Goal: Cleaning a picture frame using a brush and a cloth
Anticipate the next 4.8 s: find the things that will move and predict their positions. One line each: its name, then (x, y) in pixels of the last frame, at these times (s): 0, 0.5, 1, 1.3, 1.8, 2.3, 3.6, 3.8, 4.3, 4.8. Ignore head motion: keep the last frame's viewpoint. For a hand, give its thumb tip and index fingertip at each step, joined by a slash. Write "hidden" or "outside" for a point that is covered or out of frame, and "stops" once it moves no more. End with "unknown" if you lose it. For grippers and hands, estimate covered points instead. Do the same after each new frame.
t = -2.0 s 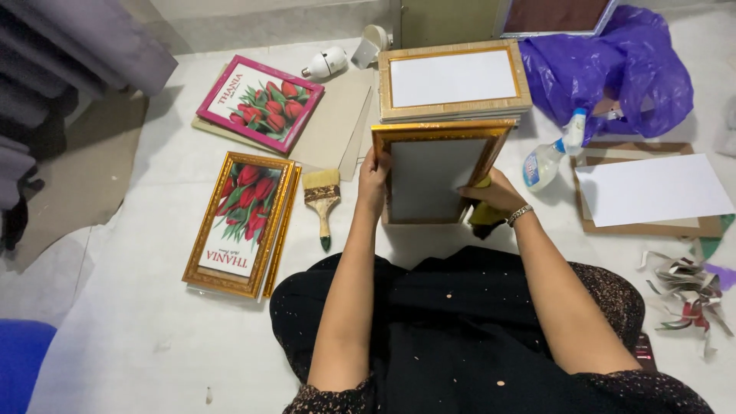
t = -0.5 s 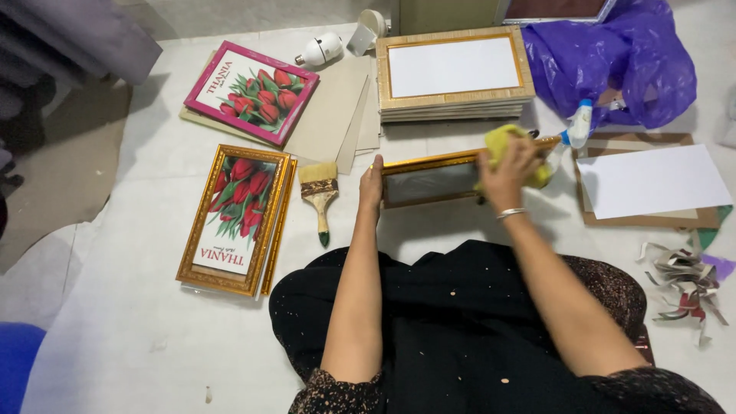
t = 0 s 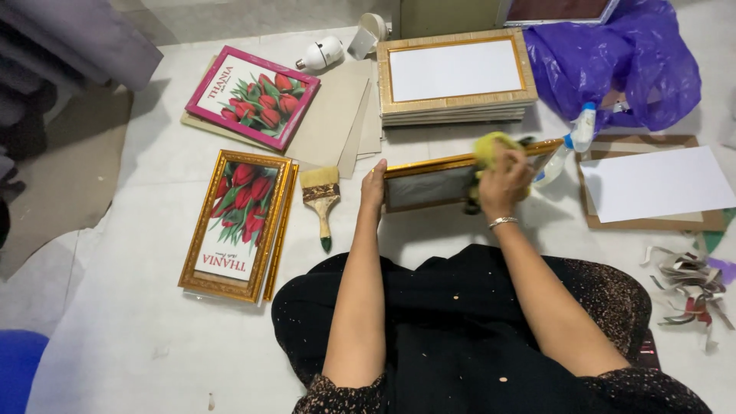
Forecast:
gold picture frame with white insert: (458, 178) (456, 180) (460, 178) (460, 184) (456, 181) (459, 182) (455, 196) (457, 191) (457, 191) (443, 194)
yellow and black cloth: (495, 167) (466, 169) (506, 196) (524, 170) (536, 243) (557, 225) stops
left hand: (383, 161)/(383, 164) (384, 160)/(381, 162) (380, 162)/(378, 164) (379, 164)/(376, 166) (372, 161)/(371, 168) (380, 187)/(380, 192) (390, 213)/(386, 204) (392, 206)/(384, 192) (390, 202)/(383, 191) (379, 210)/(375, 203)
right hand: (477, 169)/(485, 146) (461, 172)/(460, 150) (519, 191)/(547, 177) (530, 163)/(555, 152) (538, 201)/(551, 192) (525, 196)/(528, 184) (522, 190)/(527, 200) (524, 189)/(527, 198) (525, 187)/(526, 196) (511, 184)/(513, 192)

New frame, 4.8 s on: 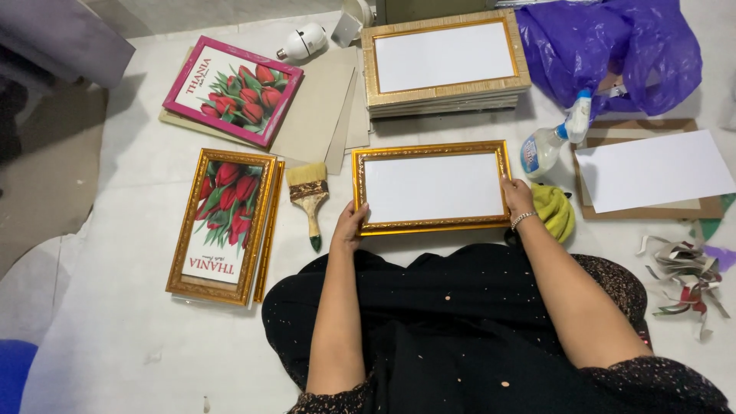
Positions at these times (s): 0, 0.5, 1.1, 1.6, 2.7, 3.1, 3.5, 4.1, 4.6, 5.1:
wooden paintbrush: (308, 197) (308, 197) (308, 197) (308, 197) (358, 205) (398, 207) (459, 205) (385, 194) (432, 179) (506, 150)
left hand: (368, 206)/(364, 198) (369, 211)/(354, 204) (375, 241)/(339, 211) (373, 239)/(338, 212) (372, 232)/(367, 231) (364, 202)/(390, 209) (385, 238)/(351, 210) (384, 238)/(355, 205) stops
right hand: (502, 173)/(505, 181) (493, 191)/(503, 185) (538, 139)/(575, 129) (534, 137)/(557, 131) (440, 234)/(434, 207) (384, 216)/(391, 210) (451, 200)/(454, 194) (389, 193)/(388, 182) (438, 185)/(442, 179) (495, 144)/(508, 145)

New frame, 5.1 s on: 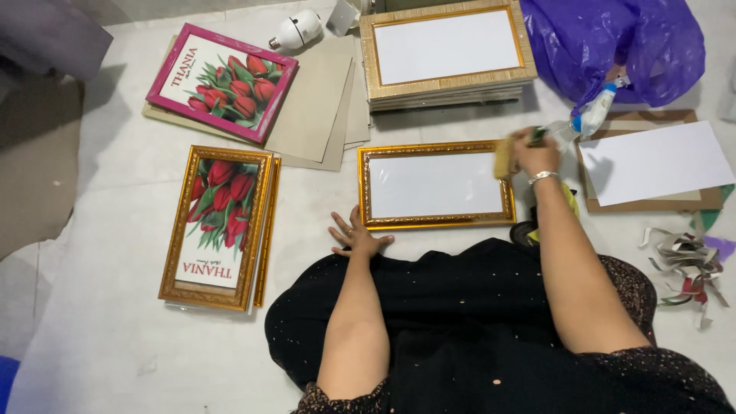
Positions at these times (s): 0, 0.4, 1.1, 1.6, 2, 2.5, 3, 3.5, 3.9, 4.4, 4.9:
wooden paintbrush: (515, 151) (388, 151) (531, 128) (514, 199) (485, 138) (459, 138) (405, 173) (377, 201) (367, 179) (408, 142) (449, 156)
right hand: (501, 143)/(514, 143) (388, 148)/(387, 139) (515, 133)/(521, 131) (519, 185)/(513, 180) (490, 151)/(486, 144) (459, 145)/(455, 140) (410, 172)/(403, 168) (381, 192)/(374, 191) (368, 169)/(363, 166) (407, 142)/(408, 134) (445, 157)/(448, 151)

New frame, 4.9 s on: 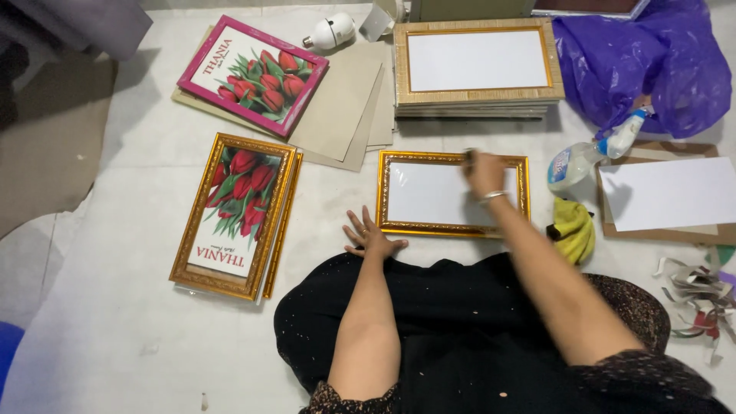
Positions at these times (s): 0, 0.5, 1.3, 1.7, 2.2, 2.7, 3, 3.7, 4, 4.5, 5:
wooden paintbrush: (471, 168) (445, 187) (392, 204) (536, 224) (396, 184) (343, 173) (334, 177) stops
clear spray bottle: (587, 158) (587, 158) (587, 158) (587, 158) (587, 158) (587, 158) (587, 158) (578, 182) (536, 229) (558, 208) (578, 162)
left hand: (404, 244)/(366, 207) (403, 244)/(358, 206) (394, 243)/(353, 207) (401, 245)/(354, 209) (396, 241)/(345, 221) stops
right hand: (467, 168)/(471, 162) (447, 185)/(445, 178) (389, 201)/(389, 194) (528, 217)/(535, 220) (388, 206)/(388, 191) (340, 197)/(329, 186) (403, 187)/(400, 176) (579, 139)/(603, 134) (507, 188)/(511, 192) (535, 170)/(545, 160) (571, 173)/(592, 164)

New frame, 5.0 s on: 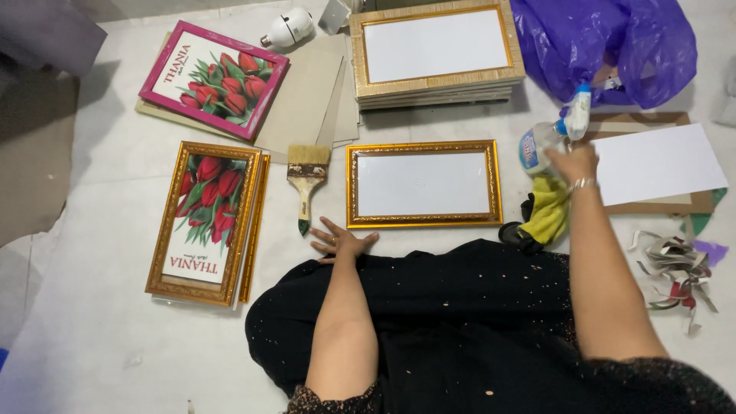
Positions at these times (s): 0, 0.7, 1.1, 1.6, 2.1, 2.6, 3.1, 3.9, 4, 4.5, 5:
yellow and black cloth: (541, 215) (472, 178) (366, 195) (453, 179) (422, 201) (371, 218) (410, 216) (484, 210) (484, 202) (461, 165) (360, 161)
left hand: (376, 234)/(321, 217) (373, 232)/(344, 213) (375, 236)/(346, 215) (373, 232)/(344, 213) (373, 232)/(344, 213) (372, 234)/(345, 214) (373, 233)/(344, 215) (371, 230)/(343, 212) (370, 230)/(342, 211) (374, 236)/(344, 217) (375, 235)/(346, 216)
right hand: (544, 150)/(565, 139) (483, 177)/(486, 150) (363, 203)/(362, 185) (454, 188)/(454, 172) (424, 210)/(418, 199) (360, 228)/(353, 219) (402, 227)/(398, 222) (487, 218)/(484, 210) (488, 205)/(487, 199) (458, 150)/(455, 143) (350, 170)/(346, 164)

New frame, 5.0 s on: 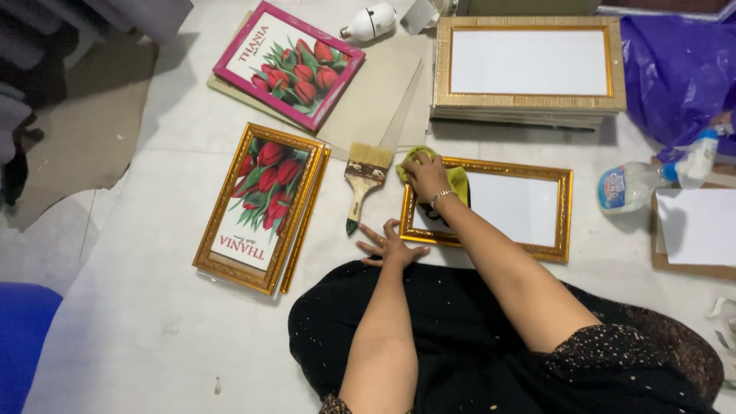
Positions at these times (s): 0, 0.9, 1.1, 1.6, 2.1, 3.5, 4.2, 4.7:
yellow and black cloth: (432, 178) (433, 197) (450, 195) (478, 197) (535, 222) (454, 178) (535, 206) (485, 203)
right hand: (407, 178)/(403, 171) (424, 184)/(426, 178) (444, 193)/(439, 177) (474, 186)/(482, 173) (523, 218)/(526, 213) (440, 176)/(436, 169) (527, 182)/(530, 173) (486, 202)/(480, 195)

